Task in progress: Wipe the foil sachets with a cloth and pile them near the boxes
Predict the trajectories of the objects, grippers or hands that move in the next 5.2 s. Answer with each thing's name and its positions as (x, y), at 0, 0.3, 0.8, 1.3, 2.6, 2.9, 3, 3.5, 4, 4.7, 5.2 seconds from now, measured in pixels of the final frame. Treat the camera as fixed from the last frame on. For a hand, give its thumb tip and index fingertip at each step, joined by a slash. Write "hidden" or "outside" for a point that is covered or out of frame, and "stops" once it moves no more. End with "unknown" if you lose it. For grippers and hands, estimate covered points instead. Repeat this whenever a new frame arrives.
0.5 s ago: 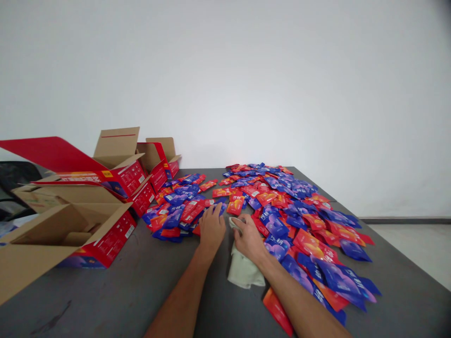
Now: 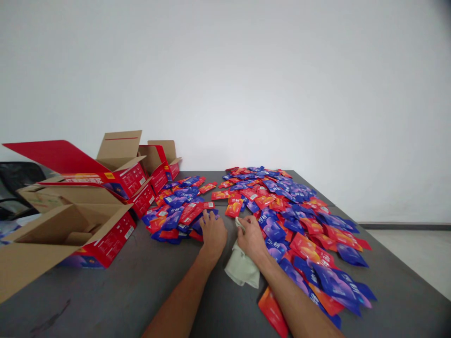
pale green cloth: (242, 265) (246, 260) (246, 259) (244, 251) (232, 256) (230, 256) (234, 265) (244, 254) (247, 265) (245, 246) (245, 246)
red foil sachet: (234, 207) (236, 204) (232, 205) (235, 223) (225, 216) (223, 227) (228, 213) (234, 225) (226, 212) hidden hidden
left hand: (221, 222)/(223, 219) (240, 213)/(241, 207) (234, 215)/(233, 204) (234, 235)/(238, 211) (224, 216)/(222, 204) (227, 215)/(229, 211) (222, 211)/(228, 209) (234, 216)/(240, 212) (228, 214)/(229, 207) (198, 217)/(195, 211) (182, 209)/(181, 200)
right hand: (242, 228)/(235, 223) (247, 223)/(241, 218) (243, 223)/(237, 215) (246, 218)/(241, 207) (234, 223)/(231, 211) (231, 226)/(229, 214) (228, 228)/(221, 221) (244, 218)/(239, 208) (245, 225)/(238, 218) (197, 238)/(201, 217) (187, 225)/(189, 205)

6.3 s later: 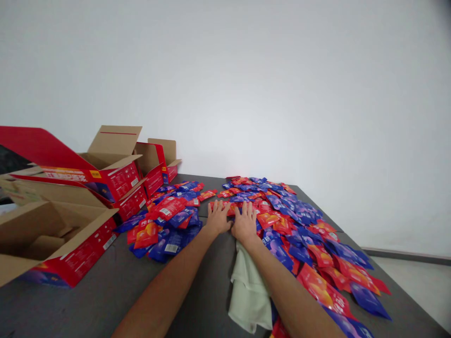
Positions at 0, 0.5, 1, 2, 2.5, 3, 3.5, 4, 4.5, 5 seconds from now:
pale green cloth: (249, 291) (249, 291) (251, 312) (233, 314) (239, 307) (232, 305) (233, 316) (235, 310) (239, 310) (239, 306)
red foil sachet: (228, 208) (230, 216) (239, 261) (229, 256) (238, 265) (230, 269) (234, 270) (233, 276) (216, 245) (199, 261)
left hand: (231, 223)/(229, 204) (238, 231)/(237, 215) (231, 254)/(236, 233) (221, 256)/(226, 220) (227, 260)/(230, 223) (222, 237)/(217, 219) (219, 229)/(227, 229) (225, 234)/(231, 231) (216, 240)/(215, 223) (229, 244)/(229, 236)
right hand: (233, 223)/(237, 207) (238, 231)/(240, 217) (244, 245)/(242, 240) (224, 254)/(215, 244) (234, 252)/(223, 237) (234, 247)/(233, 231) (226, 253)/(219, 240) (234, 246)/(228, 233) (236, 253)/(229, 240) (236, 252)/(232, 238)

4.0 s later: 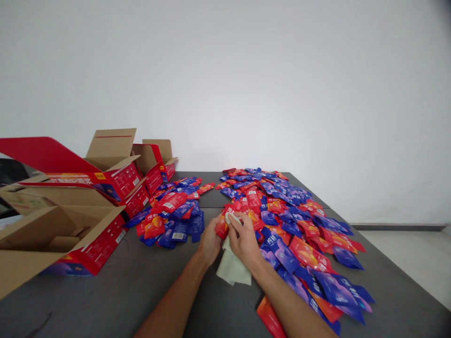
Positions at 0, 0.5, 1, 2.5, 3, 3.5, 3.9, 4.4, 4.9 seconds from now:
pale green cloth: (233, 263) (237, 269) (238, 268) (239, 254) (235, 259) (236, 264) (231, 259) (233, 266) (236, 263)
red foil sachet: (223, 223) (213, 216) (202, 229) stops
left hand: (223, 217)/(229, 214) (217, 224)/(215, 210) (228, 227)/(228, 220) (235, 238)/(236, 213) (234, 236)/(238, 215) (232, 234)/(232, 210) (223, 222)/(219, 207) (223, 217)/(226, 210) (221, 215)/(222, 207)
right hand: (232, 226)/(226, 215) (235, 233)/(228, 223) (235, 233)/(231, 222) (242, 220)/(237, 209) (237, 224)/(230, 214) (234, 228)/(227, 216) (235, 224)/(233, 211) (230, 228)/(225, 218) (234, 227)/(227, 216)

